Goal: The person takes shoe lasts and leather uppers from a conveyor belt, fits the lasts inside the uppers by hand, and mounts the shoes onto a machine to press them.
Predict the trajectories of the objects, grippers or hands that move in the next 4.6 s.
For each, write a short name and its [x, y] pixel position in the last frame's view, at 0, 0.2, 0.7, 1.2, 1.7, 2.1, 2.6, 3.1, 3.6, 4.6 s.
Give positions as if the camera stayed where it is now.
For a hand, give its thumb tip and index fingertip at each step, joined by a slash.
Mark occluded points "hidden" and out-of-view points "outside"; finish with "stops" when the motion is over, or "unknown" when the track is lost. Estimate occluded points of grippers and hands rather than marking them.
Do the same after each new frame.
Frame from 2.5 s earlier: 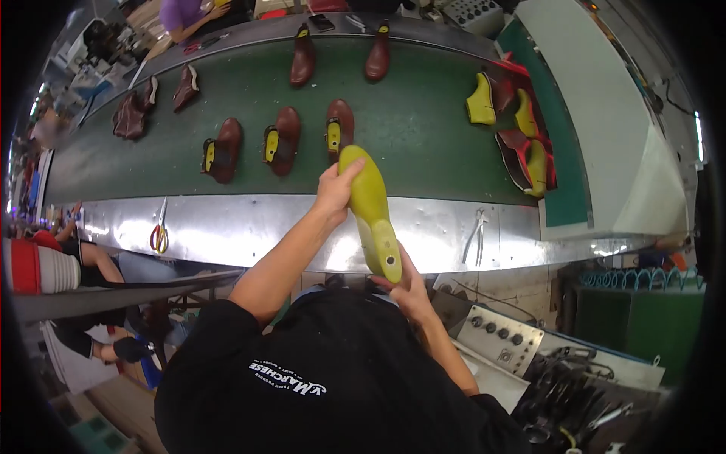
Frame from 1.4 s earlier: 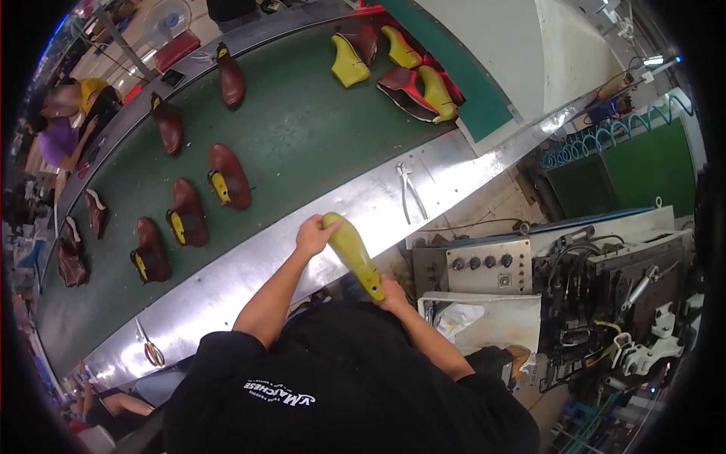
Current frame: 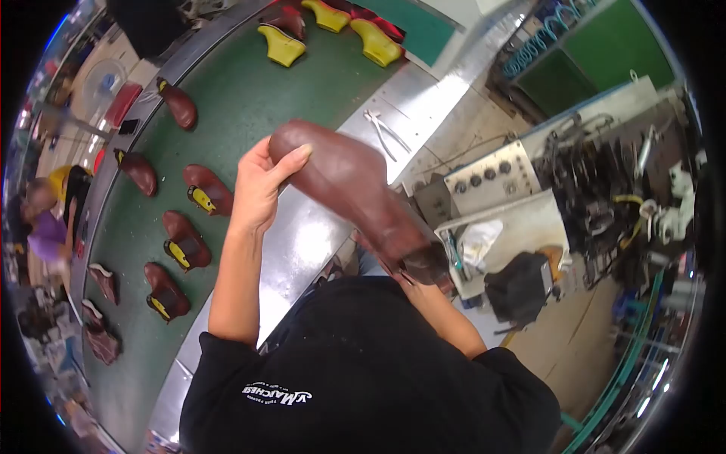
yellow-green shoe last: hidden [347, 192] [347, 192] [379, 217] [380, 219] [338, 154] [331, 172] [393, 247] [521, 382] [608, 261]
brown leather boot upper: [357, 199] [358, 234] [382, 230] [358, 204] [356, 203] [345, 182] [344, 191] [383, 211] [520, 312] [601, 235]
left hand: [304, 150]/[305, 138] [309, 202]/[312, 198] [360, 207]/[359, 206] [333, 171]/[323, 176] [337, 159]/[322, 169] [318, 153]/[322, 159] [310, 147]/[317, 153] [387, 157]/[378, 168] [573, 292]/[560, 273] [616, 217]/[603, 221]
right hand: [391, 211]/[374, 203] [418, 236]/[388, 238] [405, 220]/[382, 218] [389, 212]/[376, 213] [377, 218]/[371, 218] [401, 192]/[386, 197] [359, 226]/[391, 182] [406, 290]/[439, 258] [539, 310]/[535, 297] [614, 247]/[604, 237]

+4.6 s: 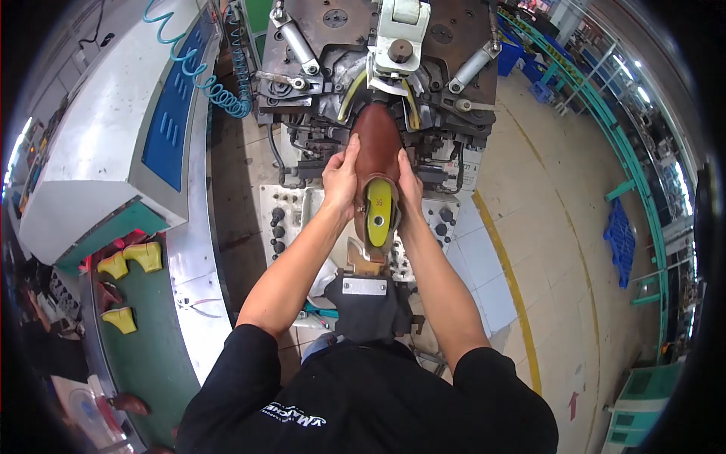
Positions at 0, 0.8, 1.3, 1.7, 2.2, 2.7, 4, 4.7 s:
left hand: [353, 138]/[359, 152] [358, 137]/[364, 163] [345, 167]/[360, 171] [346, 158]/[370, 163] [356, 151]/[368, 160] [349, 149]/[368, 154] [299, 322]/[308, 328] [290, 349]/[289, 355]
right hand: [403, 150]/[388, 154] [404, 148]/[389, 159] [404, 171]/[391, 175] [405, 167]/[388, 171] [399, 160]/[387, 166] [401, 160]/[386, 164] [393, 184]/[373, 184] [393, 184]/[372, 184]

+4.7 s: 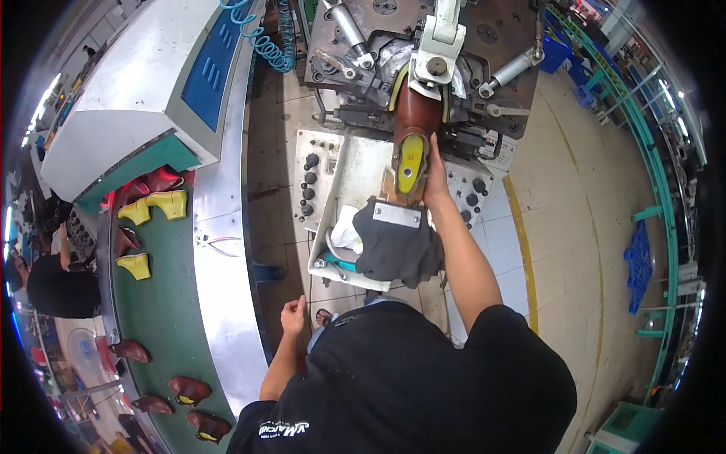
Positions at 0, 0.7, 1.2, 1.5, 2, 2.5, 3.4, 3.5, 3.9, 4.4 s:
yellow-green shoe last: [411, 162] [414, 156] [414, 154] [415, 154] [414, 154] [411, 161] [332, 241] [298, 239] [219, 336] [193, 335]
brown leather boot upper: [416, 125] [420, 118] [420, 114] [420, 114] [419, 115] [415, 122] [373, 180] [311, 230] [235, 319] [210, 322]
left hand: [302, 298]/[299, 304] [294, 337]/[287, 341] [301, 335]/[292, 336] [301, 336]/[291, 338] [300, 333]/[291, 336] [313, 331]/[306, 335] [284, 316]/[282, 309] [242, 327]/[237, 300] [191, 372]/[187, 356] [159, 371]/[160, 356]
right hand: [432, 137]/[411, 137] [434, 138]/[410, 136] [435, 139]/[412, 135] [434, 140]/[412, 137] [434, 140]/[410, 140] [431, 140]/[410, 137] [369, 228]/[379, 206] [314, 285]/[319, 258] [236, 351]/[217, 343] [203, 340]/[182, 337]

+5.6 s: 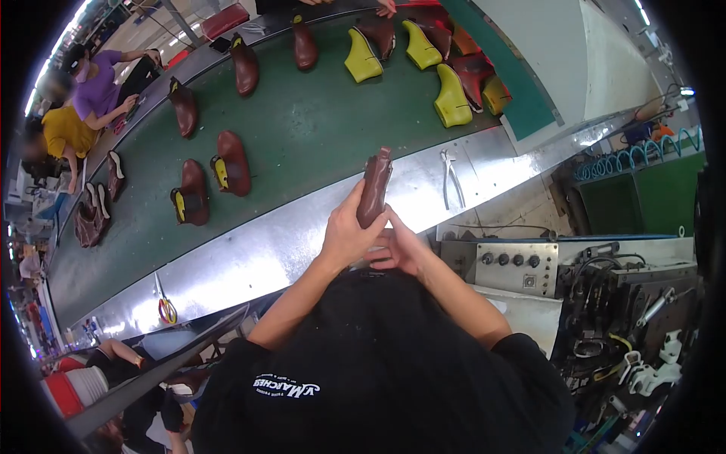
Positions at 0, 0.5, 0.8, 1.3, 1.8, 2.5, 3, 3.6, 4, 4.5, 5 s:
yellow-green shoe last: hidden hidden hidden [289, 147] [267, 161] stops
brown leather boot upper: [374, 191] [344, 206] [339, 205] [287, 133] [275, 151] stops
yellow-green shoe last: [451, 99] [451, 99] [451, 99] [451, 99] [449, 100] [362, 180] [306, 224] [382, 236] [378, 239] [377, 238] [392, 237]
brown leather boot upper: [473, 77] [473, 77] [473, 77] [473, 77] [473, 77] [473, 77] [473, 77] [473, 77] [473, 77] [461, 79] [435, 150]
left hand: [388, 218]/[363, 184] [353, 198]/[344, 187] [347, 201]/[340, 190] [307, 161]/[283, 162] [359, 245]/[337, 220] [300, 172]/[309, 187] [235, 215]/[239, 198] [368, 209]/[358, 204] [365, 206]/[360, 205] [362, 198]/[357, 197] [431, 179]/[442, 131]
right hand: [384, 209]/[365, 236] [360, 184]/[348, 190] [354, 184]/[346, 187] [402, 202]/[400, 203] [442, 124]/[469, 110] [390, 184]/[371, 188] [322, 274]/[325, 253] [385, 283]/[393, 269] [431, 230]/[435, 232] [462, 102]/[469, 97] [466, 156]/[457, 158]

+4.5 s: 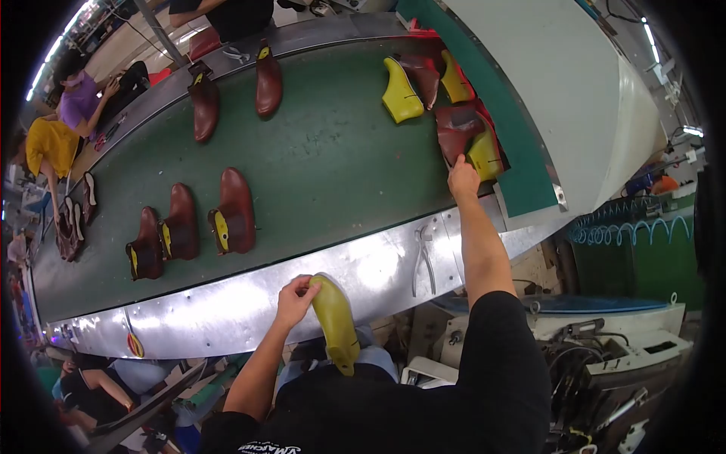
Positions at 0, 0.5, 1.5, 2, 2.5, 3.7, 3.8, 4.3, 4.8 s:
yellow-green shoe last: [335, 321] [330, 365] [330, 365] [351, 373] [354, 368] [313, 402] [322, 448] outside outside
brown leather boot upper: [456, 132] [376, 295] [353, 377] [345, 330] [346, 325] [328, 375] [337, 396] outside outside
left hand: [317, 286]/[314, 280] [368, 339]/[382, 305] [342, 356]/[342, 347] [335, 286]/[322, 278] [346, 287]/[324, 272] [334, 275]/[338, 277] [360, 305]/[357, 299] outside outside
right hand: [451, 167]/[461, 161] [426, 297]/[415, 293] [378, 362]/[363, 351] [367, 331]/[355, 323] [365, 333]/[356, 327] [313, 405]/[356, 404] [317, 424]/[357, 419] outside outside

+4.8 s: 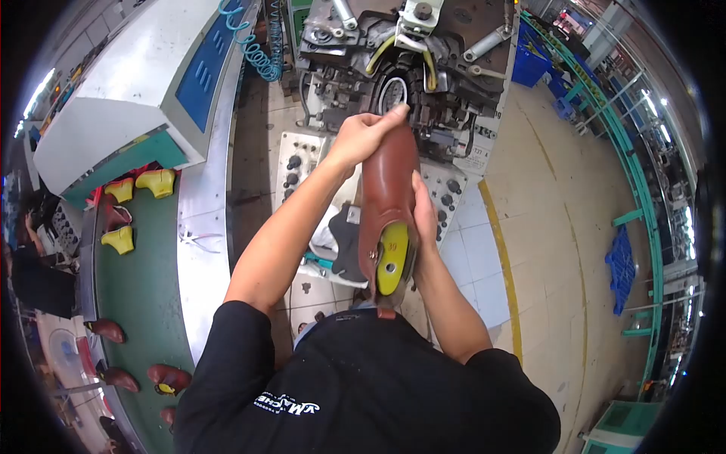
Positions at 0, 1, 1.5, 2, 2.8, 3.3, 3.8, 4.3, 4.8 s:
yellow-green shoe last: [391, 255] [399, 126] [399, 129] [392, 134] [392, 137] [392, 135] [389, 136] [386, 148] [386, 155]
brown leather boot upper: [389, 199] [396, 110] [395, 112] [395, 115] [393, 118] [393, 119] [394, 119] [394, 117] [392, 127]
left hand: [402, 114]/[387, 129] [382, 83]/[388, 102] [381, 86]/[386, 107] [366, 112]/[375, 118] [382, 95]/[392, 111] [379, 97]/[390, 110] [376, 96]/[389, 111] [375, 93]/[387, 110] [301, 228]/[313, 238]
right hand: [416, 177]/[398, 175] [418, 103]/[404, 107] [420, 102]/[404, 108] [420, 124]/[411, 130] [415, 110]/[401, 119] [415, 114]/[402, 121] [418, 110]/[401, 120] [419, 113]/[404, 120] [406, 137]/[388, 141]

